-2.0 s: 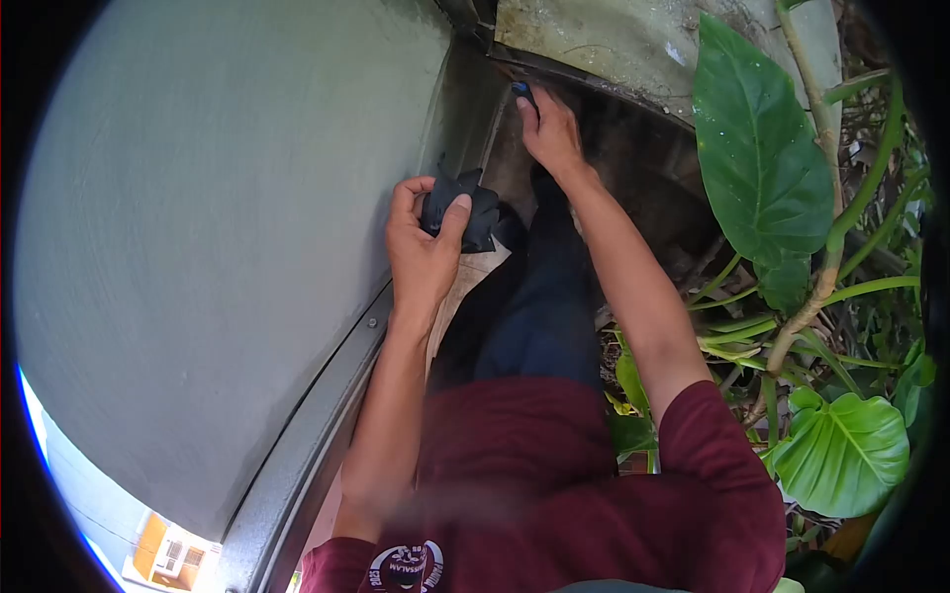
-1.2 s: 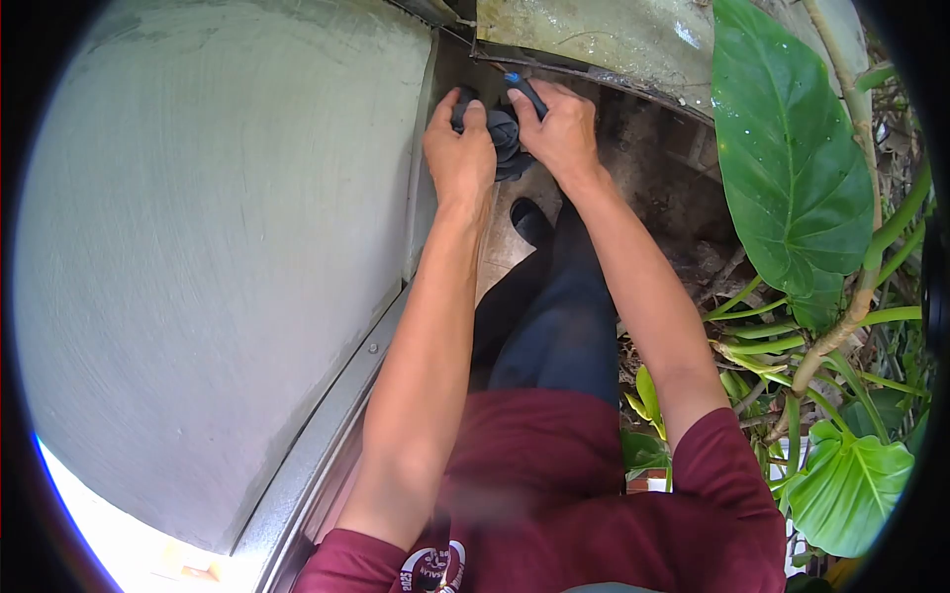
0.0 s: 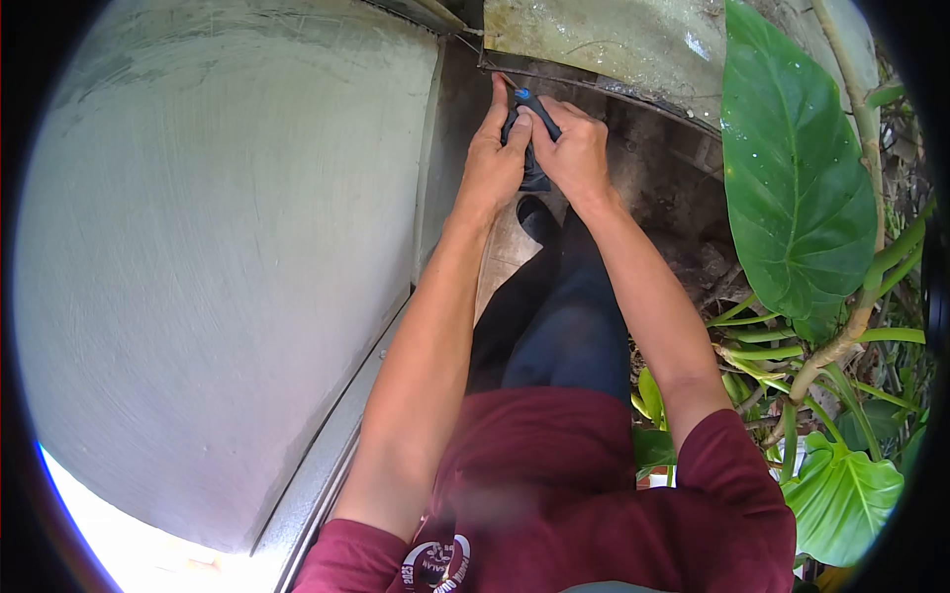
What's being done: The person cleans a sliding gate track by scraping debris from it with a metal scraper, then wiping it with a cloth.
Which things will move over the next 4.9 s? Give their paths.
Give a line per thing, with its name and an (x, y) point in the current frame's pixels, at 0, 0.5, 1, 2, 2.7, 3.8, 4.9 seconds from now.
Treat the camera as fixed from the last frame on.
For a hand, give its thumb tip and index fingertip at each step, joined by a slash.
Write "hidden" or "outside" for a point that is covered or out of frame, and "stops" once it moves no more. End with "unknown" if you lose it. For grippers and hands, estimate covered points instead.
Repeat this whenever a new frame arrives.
metal scraper with blue-black handle: (524, 96) (523, 86) (522, 85) (608, 196) (599, 229) outside hidden
dark grey cloth: (531, 166) (538, 158) (533, 156) (499, 72) hidden hidden hidden
left hand: (527, 116)/(498, 81) (531, 106)/(500, 77) (513, 113)/(485, 82) (439, 48)/(467, 28) unknown
right hand: (530, 110)/(535, 105) (530, 104)/(539, 96) (522, 99)/(534, 96) (611, 213)/(614, 215) (606, 265)/(615, 251) outside unknown

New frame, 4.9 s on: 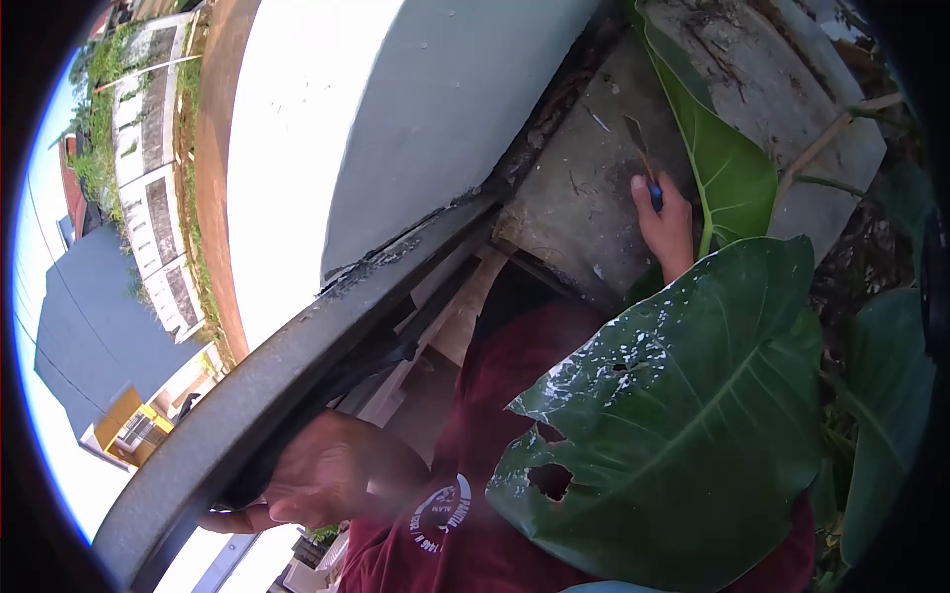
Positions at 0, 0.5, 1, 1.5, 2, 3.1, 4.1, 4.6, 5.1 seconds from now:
metal scraper with blue-black handle: (650, 175) (553, 209) (506, 257) (504, 258) (471, 297) (461, 296) (452, 283) (448, 291) (443, 292)
dark grey cloth: (349, 378) (326, 426) (368, 408) (368, 402) (346, 409) (504, 352) (504, 324) (500, 336) (495, 336)
left hand: (264, 511)/(181, 484) (250, 563)/(190, 556) (256, 522)/(202, 523) (246, 505)/(205, 506) (229, 482)/(199, 520) (467, 303)/(507, 278) (462, 276)/(505, 274) (461, 282)/(504, 257) (459, 289)/(495, 263)
right hand: (635, 181)/(643, 181) (572, 227)/(553, 197) (541, 273)/(509, 246) (541, 274)/(509, 250) (524, 316)/(476, 287) (512, 328)/(484, 294) (511, 312)/(494, 296) (510, 320)/(487, 302) (503, 320)/(481, 301)

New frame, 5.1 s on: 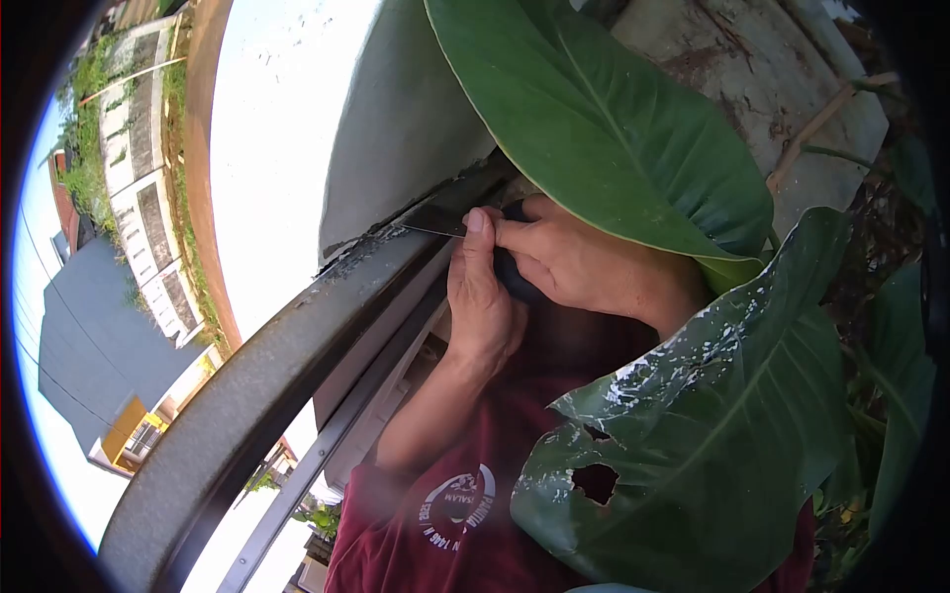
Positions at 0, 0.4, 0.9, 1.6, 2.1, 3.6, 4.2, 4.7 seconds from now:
metal scraper with blue-black handle: (456, 225) (458, 242) (455, 249) (423, 272) (389, 286) (416, 259) (468, 246) (468, 233)
dark grey cloth: (512, 273) (519, 289) (518, 295) (498, 317) hidden (491, 314) (530, 287) (525, 277)
left hand: (474, 220)/(508, 200) (466, 232)/(506, 224) (463, 243)/(506, 227) (433, 271)/(482, 257) (385, 291)/(465, 264) (431, 252)/(491, 240) (477, 244)/(511, 208) (475, 225)/(522, 202)
right hand: (522, 252)/(498, 231) (534, 272)/(504, 251) (539, 278)/(510, 259) (525, 301)/(492, 277) (528, 328)/(478, 293) (525, 299)/(475, 266) (543, 262)/(506, 238) (544, 261)/(514, 232)

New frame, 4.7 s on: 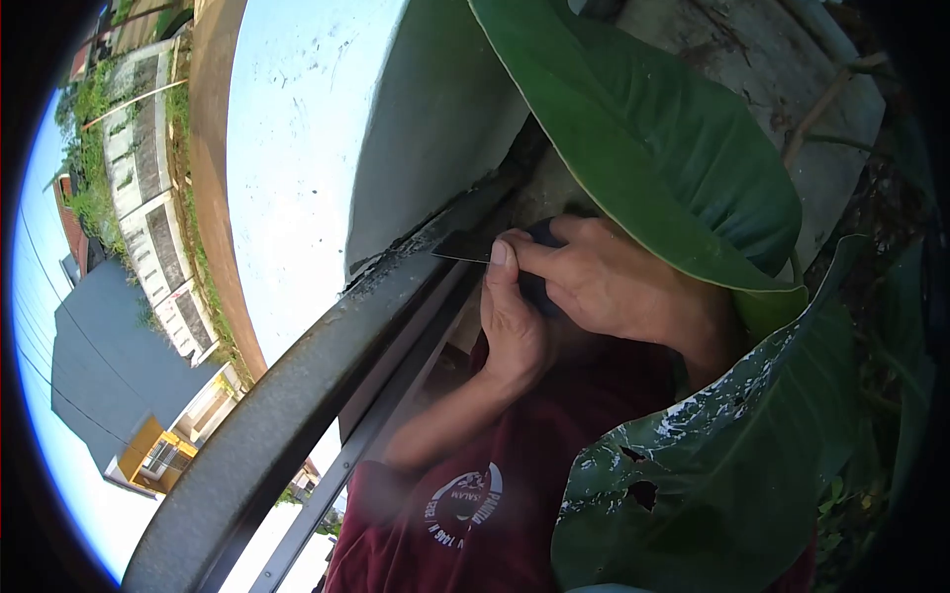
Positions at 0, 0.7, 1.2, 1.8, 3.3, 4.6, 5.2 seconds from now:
metal scraper with blue-black handle: (478, 249) (478, 249) (479, 252) (475, 247) (456, 260) (463, 276) (447, 282)
dark grey cloth: (536, 289) (534, 288) (535, 291) (529, 288) (516, 298) (536, 257) (529, 271)
left hand: (484, 242)/(529, 216) (491, 247)/(530, 239) (490, 251)/(534, 245) (485, 250)/(531, 234) (477, 261)/(524, 254) (485, 286)/(523, 241) (488, 301)/(517, 269)
right hand: (553, 273)/(522, 246) (557, 270)/(526, 245) (550, 267)/(516, 247) (554, 263)/(525, 245) (553, 288)/(519, 266) (561, 311)/(494, 280) (558, 323)/(490, 277)

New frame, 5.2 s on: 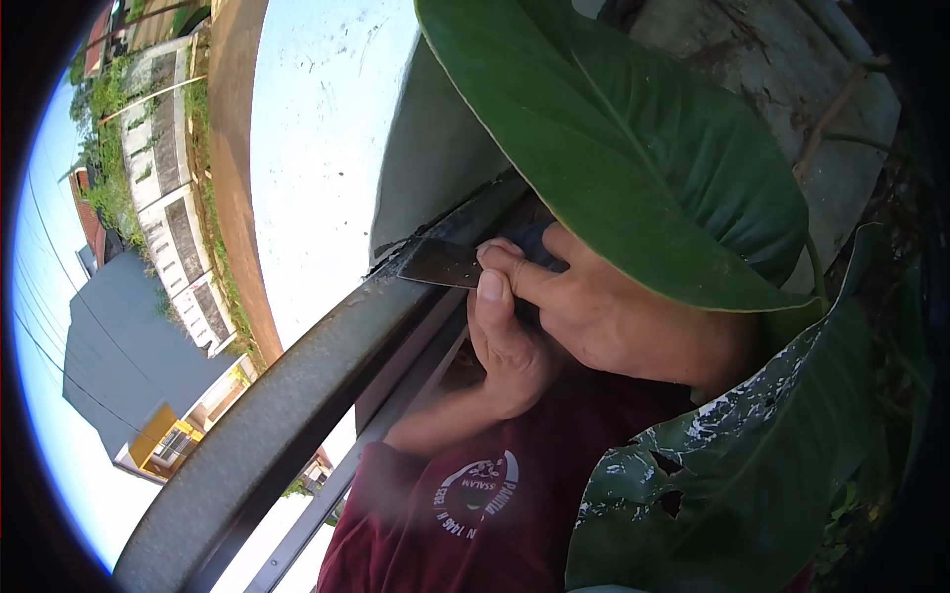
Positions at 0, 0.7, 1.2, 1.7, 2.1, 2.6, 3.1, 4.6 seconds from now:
metal scraper with blue-black handle: (465, 267) (460, 294) (523, 225) (504, 207) (514, 216) (516, 216) (512, 213) (488, 215)
dark grey cloth: (536, 259) (536, 275) (571, 270) (551, 239) (554, 251) (558, 255) (558, 253) hidden
left hand: (499, 284)/(526, 258) (476, 313)/(513, 277) (562, 229)/(567, 203) (535, 212)/(551, 202) (520, 208)/(551, 205) (526, 212)/(559, 199) (528, 208)/(564, 200) (524, 235)/(559, 237)
right hand: (560, 305)/(502, 262) (556, 317)/(500, 275) (596, 255)/(562, 223) (572, 222)/(553, 209) (570, 234)/(554, 217) (573, 227)/(555, 211) (574, 225)/(554, 206) (575, 233)/(551, 216)

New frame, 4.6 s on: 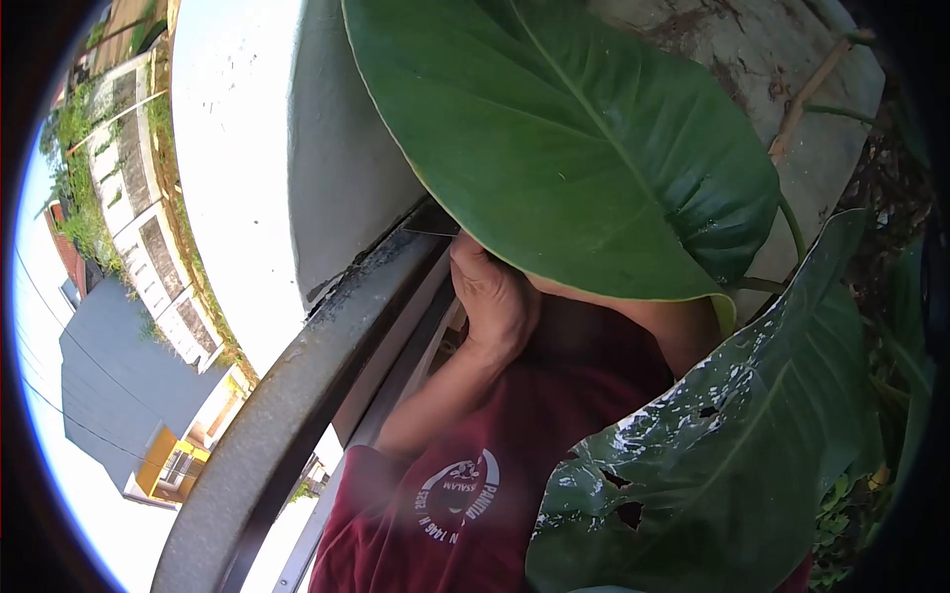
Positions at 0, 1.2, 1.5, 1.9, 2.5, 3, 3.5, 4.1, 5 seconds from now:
metal scraper with blue-black handle: (438, 225) (451, 222) (454, 221) (489, 170) (515, 169) (507, 143) (523, 158) (569, 119) (513, 142)
dark grey cloth: hidden hidden hidden (532, 199) (555, 194) (546, 171) (567, 193) (554, 176) (537, 184)
left hand: (479, 240)/(515, 238) (467, 251)/(490, 227) (484, 219)/(507, 191) (500, 165)/(529, 154) (525, 160)/(551, 150) (521, 135)/(543, 139) (531, 149)/(558, 148) (538, 176)/(517, 154) (532, 157)/(517, 143)
right hand: (527, 238)/(501, 222) (533, 246)/(510, 231) (545, 220)/(523, 207) (551, 181)/(533, 177) (573, 181)/(548, 173) (561, 158)/(544, 154) (570, 171)/(558, 170) (588, 135)/(581, 125) (536, 173)/(530, 159)

